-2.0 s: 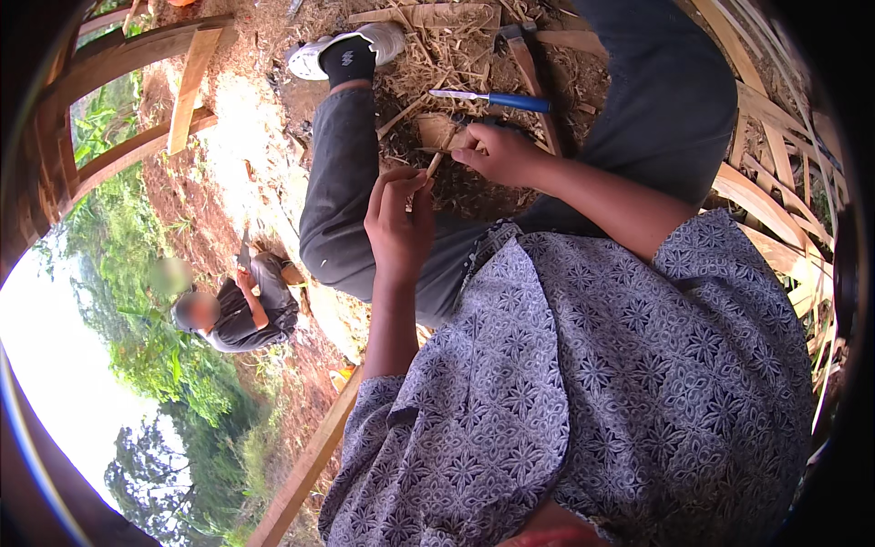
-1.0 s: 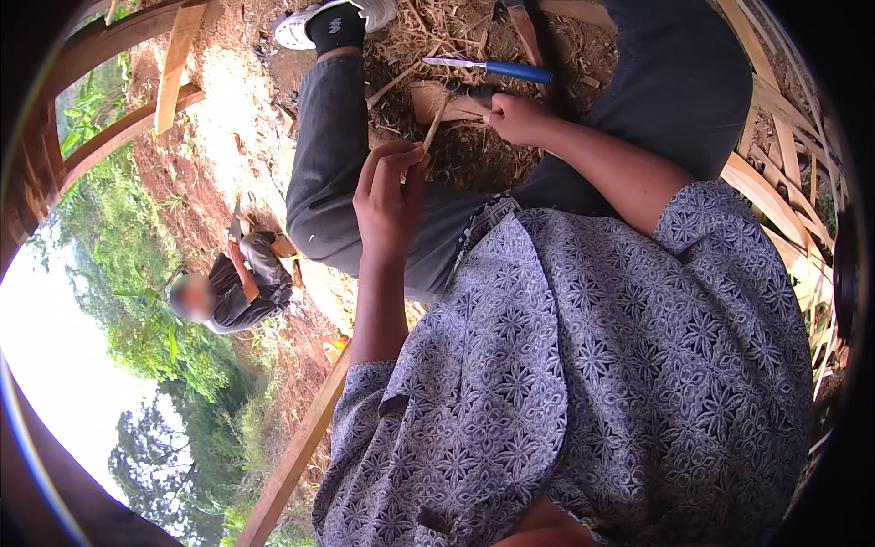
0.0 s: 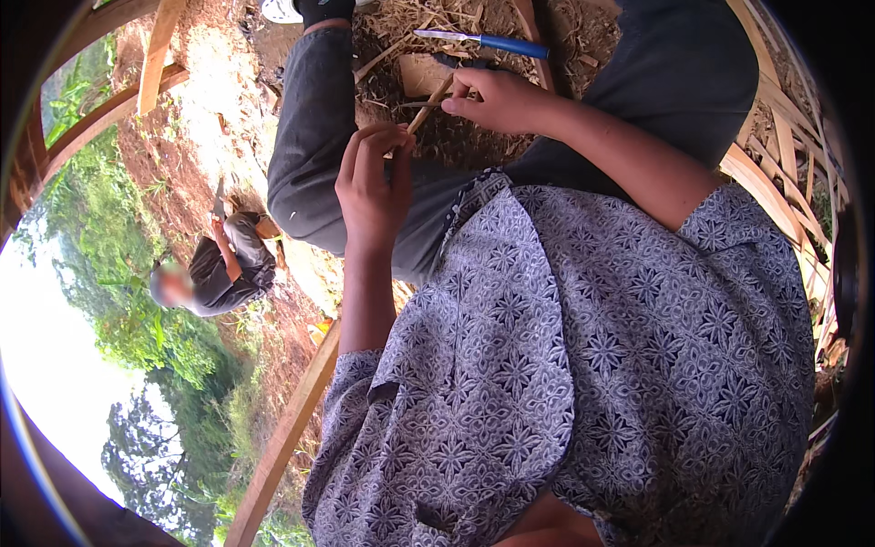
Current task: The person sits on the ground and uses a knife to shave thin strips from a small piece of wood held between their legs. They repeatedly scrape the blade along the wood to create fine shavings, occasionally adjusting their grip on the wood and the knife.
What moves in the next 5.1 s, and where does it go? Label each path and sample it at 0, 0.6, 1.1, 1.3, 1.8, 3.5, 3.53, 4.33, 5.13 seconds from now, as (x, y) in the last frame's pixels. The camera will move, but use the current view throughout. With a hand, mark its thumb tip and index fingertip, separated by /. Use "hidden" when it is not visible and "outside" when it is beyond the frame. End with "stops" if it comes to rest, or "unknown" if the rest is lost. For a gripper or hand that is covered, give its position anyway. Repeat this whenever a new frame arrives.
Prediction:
thin pale wooden stick: (424, 111) (428, 98) (443, 109) (428, 102) (423, 83) (464, 102) (462, 104) (472, 93) (475, 96)
carving knife with wooden handle: (436, 104) (449, 79) (453, 98) (446, 90) (461, 57) (490, 85) (488, 84) (511, 78) (530, 76)
left hand: (407, 137)/(401, 134) (404, 132)/(398, 128) (422, 139)/(422, 134) (402, 129)/(400, 124) (401, 102)/(396, 97) (474, 136)/(473, 131) (473, 136)/(472, 130) (516, 146)/(509, 133) (529, 166)/(527, 144)
right hand: (446, 107)/(465, 100) (458, 82)/(473, 81) (458, 105)/(475, 99) (454, 98)/(470, 89) (466, 66)/(483, 67) (497, 87)/(519, 83) (498, 86)/(519, 82) (519, 78)/(546, 74) (538, 74)/(564, 68)

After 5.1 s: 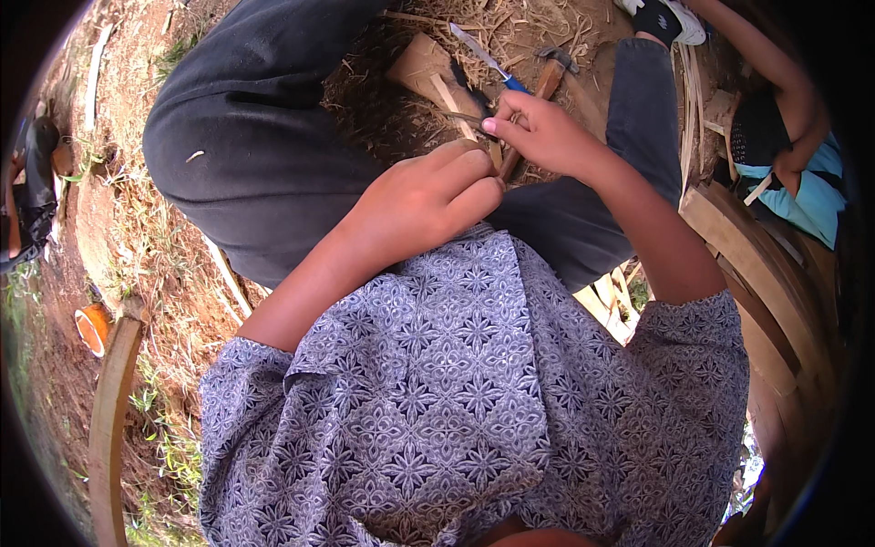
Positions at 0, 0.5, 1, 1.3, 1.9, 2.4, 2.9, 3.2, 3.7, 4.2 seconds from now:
thin pale wooden stick: (461, 122) (454, 120) (448, 116) (446, 118) (480, 138) (475, 141) (480, 141) (477, 142) (479, 140) (494, 148)
carving knife with wooden handle: (473, 120) (443, 92) (467, 105) (460, 115) (482, 99) (463, 107) (490, 120) (471, 111) (473, 97) (492, 109)
left hand: (473, 204)/(487, 188) (467, 200)/(478, 184) (462, 198)/(470, 182) (458, 195)/(465, 179) (497, 226)/(502, 213) (488, 221)/(494, 209) (496, 217)/(498, 207) (494, 219)/(503, 206) (496, 221)/(503, 206) (497, 236)/(513, 217)
right hand: (486, 125)/(504, 130) (452, 96)/(469, 99) (475, 110)/(492, 120) (472, 120)/(490, 125) (489, 102)/(504, 112) (472, 112)/(490, 118) (500, 124)/(516, 135) (478, 116)/(495, 122) (478, 100)/(495, 111) (502, 117)/(522, 127)

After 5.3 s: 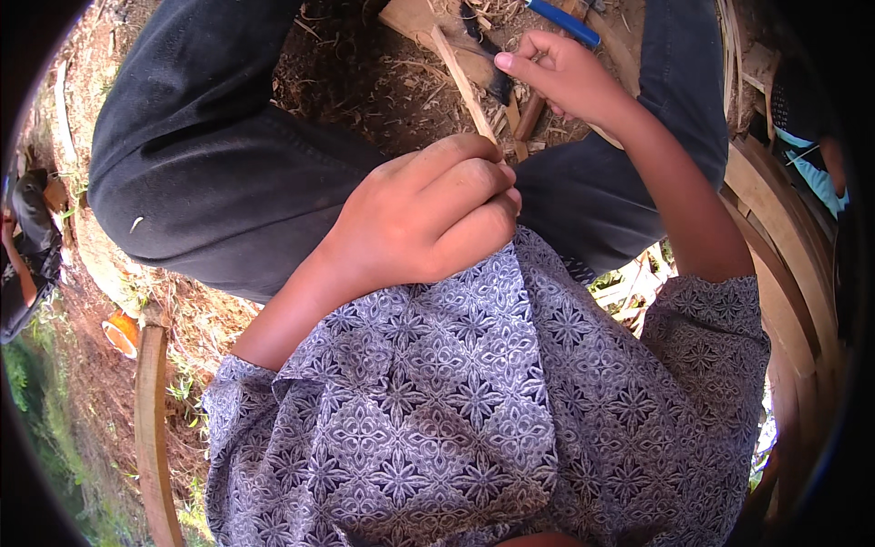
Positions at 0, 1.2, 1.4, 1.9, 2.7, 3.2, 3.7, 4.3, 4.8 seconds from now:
carving knife with wooden handle: (488, 56) (453, 50) (464, 38) (462, 51) (468, 61) (455, 32) (446, 39) (481, 80) (451, 45)
left hand: (496, 210)/(505, 195) (494, 193)/(518, 173) (500, 201)/(521, 182) (505, 206)/(522, 191) (500, 201)/(514, 178) (501, 191)/(512, 171) (502, 186)/(510, 166) (498, 185)/(508, 164) (496, 192)/(508, 174)
right hand: (495, 61)/(521, 72) (463, 51)/(494, 56) (474, 36)/(502, 43) (471, 56)/(498, 64) (474, 70)/(506, 83) (464, 36)/(494, 37) (460, 43)/(488, 42) (497, 82)/(531, 85) (463, 50)/(495, 49)

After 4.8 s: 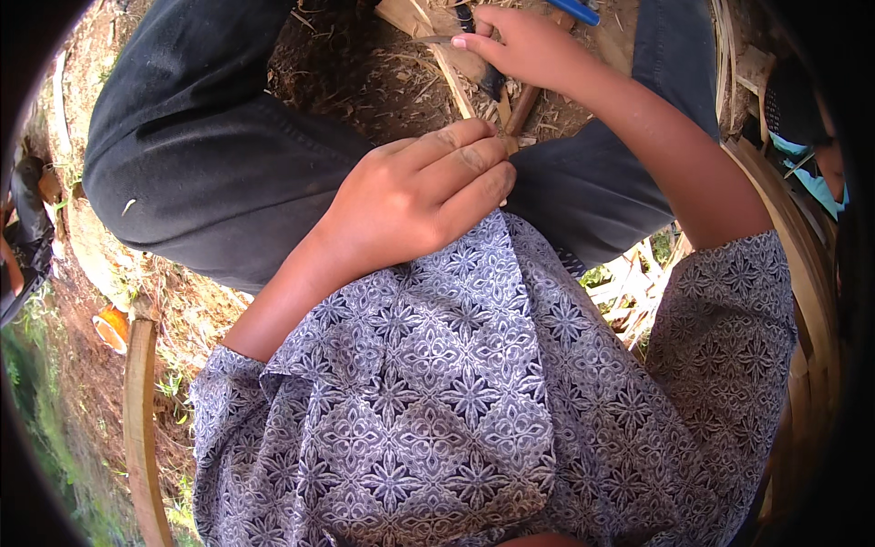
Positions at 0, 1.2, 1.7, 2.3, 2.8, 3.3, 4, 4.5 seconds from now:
thin pale wooden stick: (459, 96) (460, 83) (461, 78) (456, 77) (458, 81) (455, 73) stops
carving knife with wooden handle: (444, 40) (474, 40) (464, 31) (448, 32) (452, 47) (453, 38) (462, 33) (447, 27)
left hand: (486, 185)/(499, 166) (492, 179)/(510, 159) (489, 183)/(512, 159) (487, 181)/(506, 159) (482, 177)/(501, 155) (481, 171)/(495, 152) (488, 176)/(515, 155) (493, 180)/(514, 163)
right hand: (456, 44)/(488, 44) (481, 46)/(513, 68) (473, 33)/(506, 45) (455, 33)/(487, 41) (464, 52)/(495, 59) (462, 42)/(493, 53) (470, 35)/(502, 52) (453, 34)/(485, 44)

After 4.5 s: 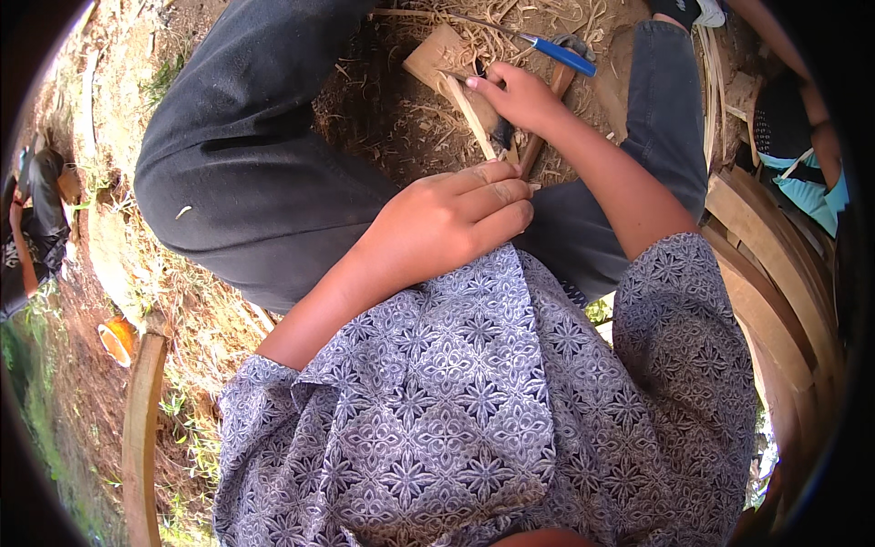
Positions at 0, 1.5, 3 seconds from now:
thin pale wooden stick: (476, 127) (481, 131) (467, 111)
left hand: (503, 222)/(521, 208) (501, 222)/(522, 203) (474, 179)/(499, 166)

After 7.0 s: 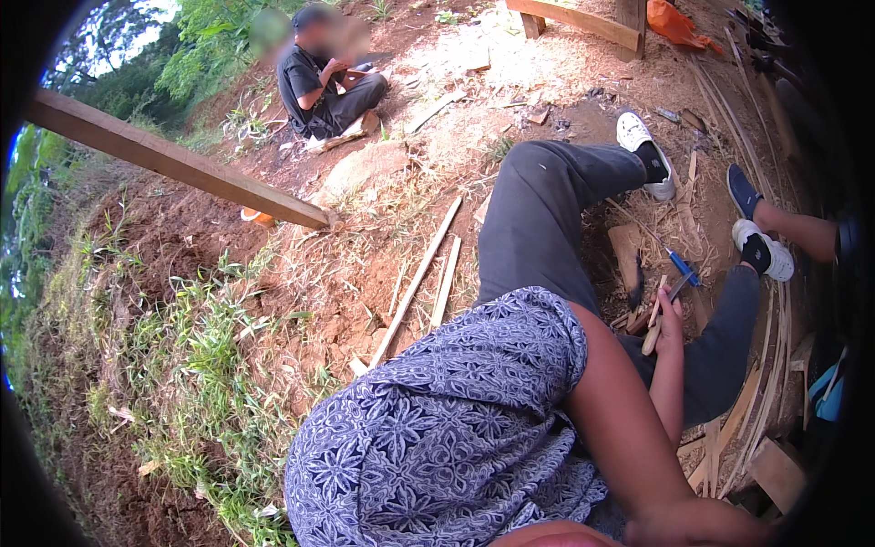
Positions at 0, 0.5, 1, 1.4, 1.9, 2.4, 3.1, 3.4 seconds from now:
thin pale wooden stick: (658, 301) (658, 282) (597, 293) (607, 277) (604, 266) stops
carving knife with wooden handle: (666, 308) (665, 289) (623, 289) (615, 295) (603, 292) (586, 279) stops
right hand: (660, 288)/(659, 284) (645, 290)/(647, 286) (610, 272)/(615, 274) (613, 296)/(617, 279) (604, 297)/(603, 282) (588, 288)/(589, 281) (596, 287)/(601, 290) (591, 286)/(594, 286)

